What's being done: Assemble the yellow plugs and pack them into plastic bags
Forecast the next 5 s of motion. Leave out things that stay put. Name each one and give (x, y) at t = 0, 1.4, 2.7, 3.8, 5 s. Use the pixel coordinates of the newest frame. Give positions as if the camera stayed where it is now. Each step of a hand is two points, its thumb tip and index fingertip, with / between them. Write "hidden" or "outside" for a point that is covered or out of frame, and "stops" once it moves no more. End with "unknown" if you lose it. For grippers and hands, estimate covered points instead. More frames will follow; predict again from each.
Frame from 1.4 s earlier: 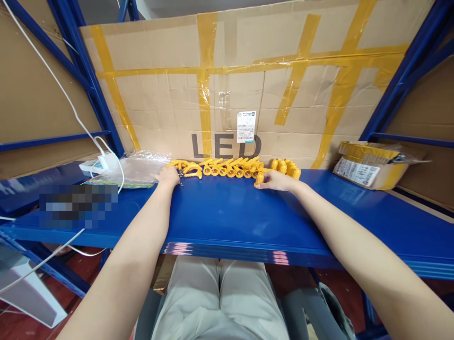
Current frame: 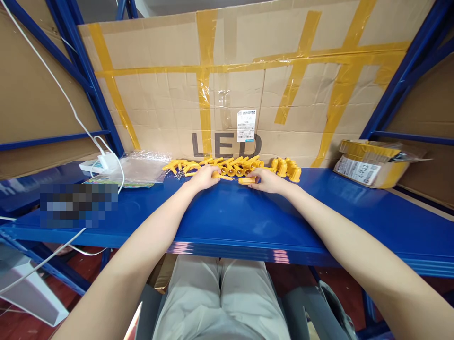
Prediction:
left hand: (218, 179)/(221, 175) (221, 183)/(222, 178) (222, 183)/(224, 178) (226, 183)/(222, 178) (229, 182)/(226, 174)
right hand: (249, 186)/(244, 181) (245, 172)/(251, 182) (245, 169)/(252, 186) (243, 180)/(247, 181) (248, 169)/(245, 175)

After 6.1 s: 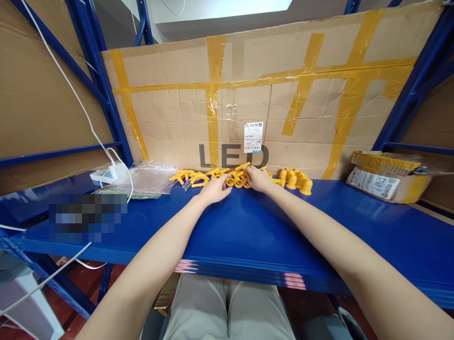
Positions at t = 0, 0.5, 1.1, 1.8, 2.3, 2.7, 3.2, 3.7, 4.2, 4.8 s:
yellow flared plastic sleeve: hidden hidden (285, 175) (286, 176) (290, 166) (285, 164) (271, 190) (268, 190) stops
left hand: (231, 188)/(232, 178) (231, 189)/(233, 181) (230, 190)/(231, 191) (230, 190)/(231, 193) (230, 191)/(231, 193) (229, 190)/(230, 193) (207, 176)/(210, 176) (189, 187)/(188, 183) (191, 188)/(195, 182) (191, 178)/(195, 173)
right hand: (249, 178)/(242, 174) (276, 163)/(273, 159) (288, 178)/(282, 172) (288, 179)/(283, 174) (290, 169)/(289, 167) (283, 171)/(282, 164) (270, 193)/(269, 186) (265, 194)/(267, 188) stops

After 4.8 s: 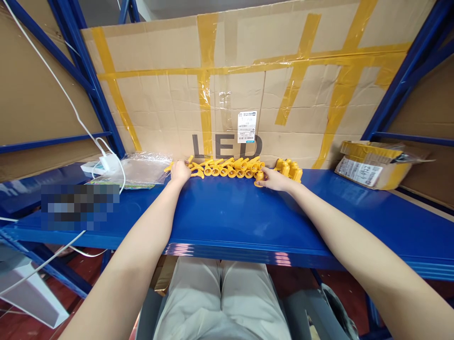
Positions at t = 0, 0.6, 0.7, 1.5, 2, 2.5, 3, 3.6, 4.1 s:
yellow flared plastic sleeve: (259, 178) (259, 179) (259, 179) (256, 178) (249, 182) (249, 181) (251, 180) (246, 180) (245, 179)
yellow T-handle corkscrew: (186, 168) (208, 177) (210, 177) (218, 182) (222, 183) stops
left hand: (185, 169)/(189, 164) (212, 166)/(210, 170) (218, 169)/(214, 172) (208, 183)/(213, 177) (216, 186)/(220, 181) (217, 186)/(221, 183) (217, 184)/(220, 181) (225, 184)/(226, 179) (222, 185)/(223, 180)
right hand: (257, 183)/(259, 178) (257, 183)/(258, 177) (257, 183)/(259, 178) (253, 184)/(256, 179) (250, 187)/(248, 181) (250, 186)/(246, 180) (251, 184)/(246, 179) (246, 185)/(242, 180) (244, 186)/(241, 174)

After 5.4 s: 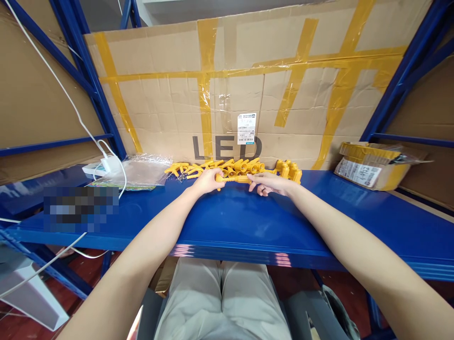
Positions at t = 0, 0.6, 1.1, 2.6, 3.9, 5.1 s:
yellow flared plastic sleeve: (244, 179) (246, 180) (245, 180) (244, 180) (244, 179) (234, 166)
yellow T-handle corkscrew: (223, 179) (225, 180) (225, 179) (225, 180) (225, 179) (231, 158)
left hand: (223, 184)/(223, 179) (225, 184)/(225, 180) (225, 184)/(225, 179) (229, 185)/(224, 179) (231, 184)/(226, 178) (219, 175)/(222, 171)
right hand: (243, 176)/(248, 183) (248, 166)/(249, 189) (245, 172)/(249, 189) (244, 174)/(247, 188) (246, 173)/(243, 181) (238, 169)/(229, 162)

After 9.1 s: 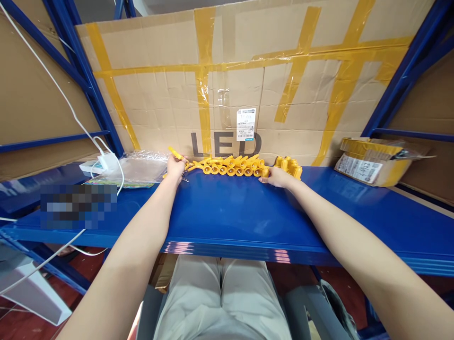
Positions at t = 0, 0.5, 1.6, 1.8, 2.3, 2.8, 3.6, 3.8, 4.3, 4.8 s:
yellow flared plastic sleeve: (265, 173) (265, 173) (238, 181) (237, 181) (236, 179) (241, 175) stops
yellow T-handle corkscrew: (177, 156) (186, 158) (211, 162) (213, 164) (214, 165) (221, 165) (226, 176) stops
left hand: (185, 160)/(183, 154) (194, 152)/(195, 155) (196, 144)/(206, 147) (201, 144)/(209, 147) (204, 146)/(209, 148) (217, 149)/(227, 155) (226, 184)/(229, 174) (223, 183)/(225, 176) stops
right hand: (260, 180)/(263, 178) (259, 180)/(262, 178) (237, 187)/(237, 183) (236, 186)/(236, 183) (235, 186)/(234, 181) (240, 180)/(239, 179) (245, 180)/(241, 173) (246, 182)/(244, 172) (244, 170)/(249, 180) (243, 178)/(249, 178)

